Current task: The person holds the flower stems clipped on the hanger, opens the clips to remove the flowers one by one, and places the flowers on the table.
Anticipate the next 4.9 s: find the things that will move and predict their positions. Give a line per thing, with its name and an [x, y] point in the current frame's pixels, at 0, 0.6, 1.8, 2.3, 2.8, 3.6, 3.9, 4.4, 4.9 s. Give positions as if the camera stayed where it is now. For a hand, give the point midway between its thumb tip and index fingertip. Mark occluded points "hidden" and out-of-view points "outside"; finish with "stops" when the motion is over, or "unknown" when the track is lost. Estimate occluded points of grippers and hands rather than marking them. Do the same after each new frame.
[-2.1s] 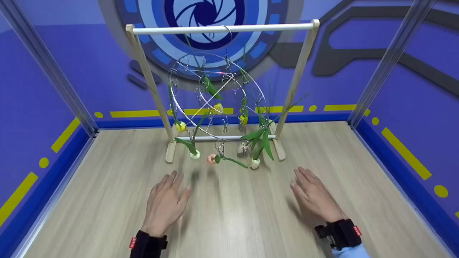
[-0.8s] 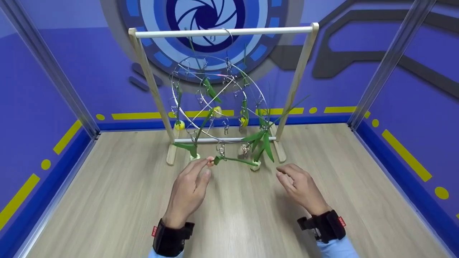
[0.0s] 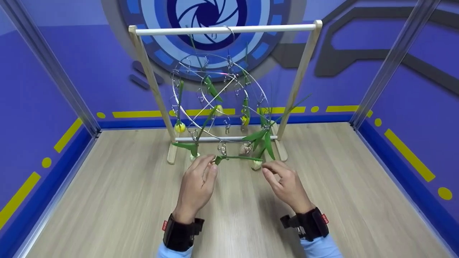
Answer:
pink tulip: [225, 158] [225, 158] [235, 154] [241, 157] [244, 158] [245, 160] stops
left hand: [218, 163] [219, 160] [230, 161] [235, 159] [236, 158] [234, 159] [234, 157] [239, 152] [241, 153]
right hand: [264, 171] [263, 171] [251, 171] [246, 166] [241, 164] [243, 169] [245, 170] stops

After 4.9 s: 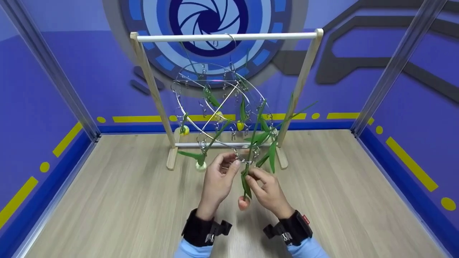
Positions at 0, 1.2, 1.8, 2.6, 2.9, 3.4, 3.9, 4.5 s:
pink tulip: [247, 167] [247, 167] [246, 167] [247, 167] [249, 167] [250, 167] [256, 166] [269, 163]
right hand: [247, 179] [249, 180] [249, 182] [251, 182] [253, 181] [253, 181] [259, 177] [272, 173]

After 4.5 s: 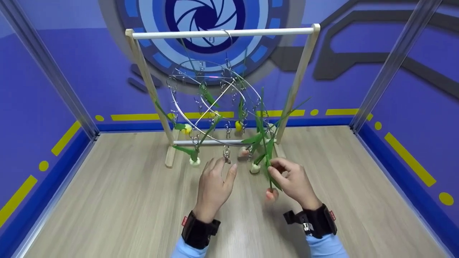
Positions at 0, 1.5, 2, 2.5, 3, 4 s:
pink tulip: [267, 159] [306, 156] [312, 159] [319, 162] [320, 169] [315, 177]
left hand: [235, 164] [245, 170] [250, 173] stops
right hand: [270, 170] [306, 171] [312, 171] [318, 173] [321, 178] [320, 187]

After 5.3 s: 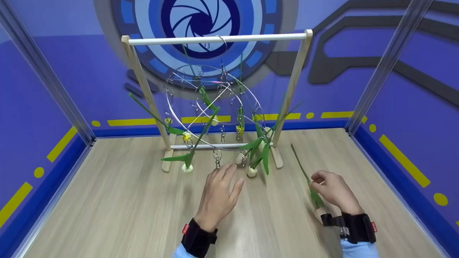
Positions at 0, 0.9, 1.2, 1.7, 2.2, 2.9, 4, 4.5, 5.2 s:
white tulip: [194, 149] [194, 149] [194, 149] [194, 149] [205, 154] [226, 158] [236, 162] stops
left hand: [242, 174] [204, 162] [191, 157] [191, 153] [200, 155] [220, 158] [225, 153] stops
right hand: [312, 184] [279, 183] [263, 183] [242, 181] [239, 175] [232, 170] [239, 178] stops

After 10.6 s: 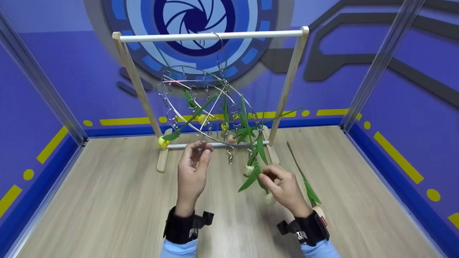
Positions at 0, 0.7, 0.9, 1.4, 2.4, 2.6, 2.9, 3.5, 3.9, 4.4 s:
white tulip: [255, 161] [266, 160] [272, 158] [288, 156] [308, 152] [307, 154] [302, 158] [294, 165] [291, 171] [288, 173]
left hand: [210, 150] [211, 161] [208, 165] [210, 167] [216, 172] [218, 172] stops
right hand: [261, 177] [271, 174] [276, 172] [291, 171] [309, 169] [307, 170] [304, 174] [298, 180] [295, 184] [295, 184]

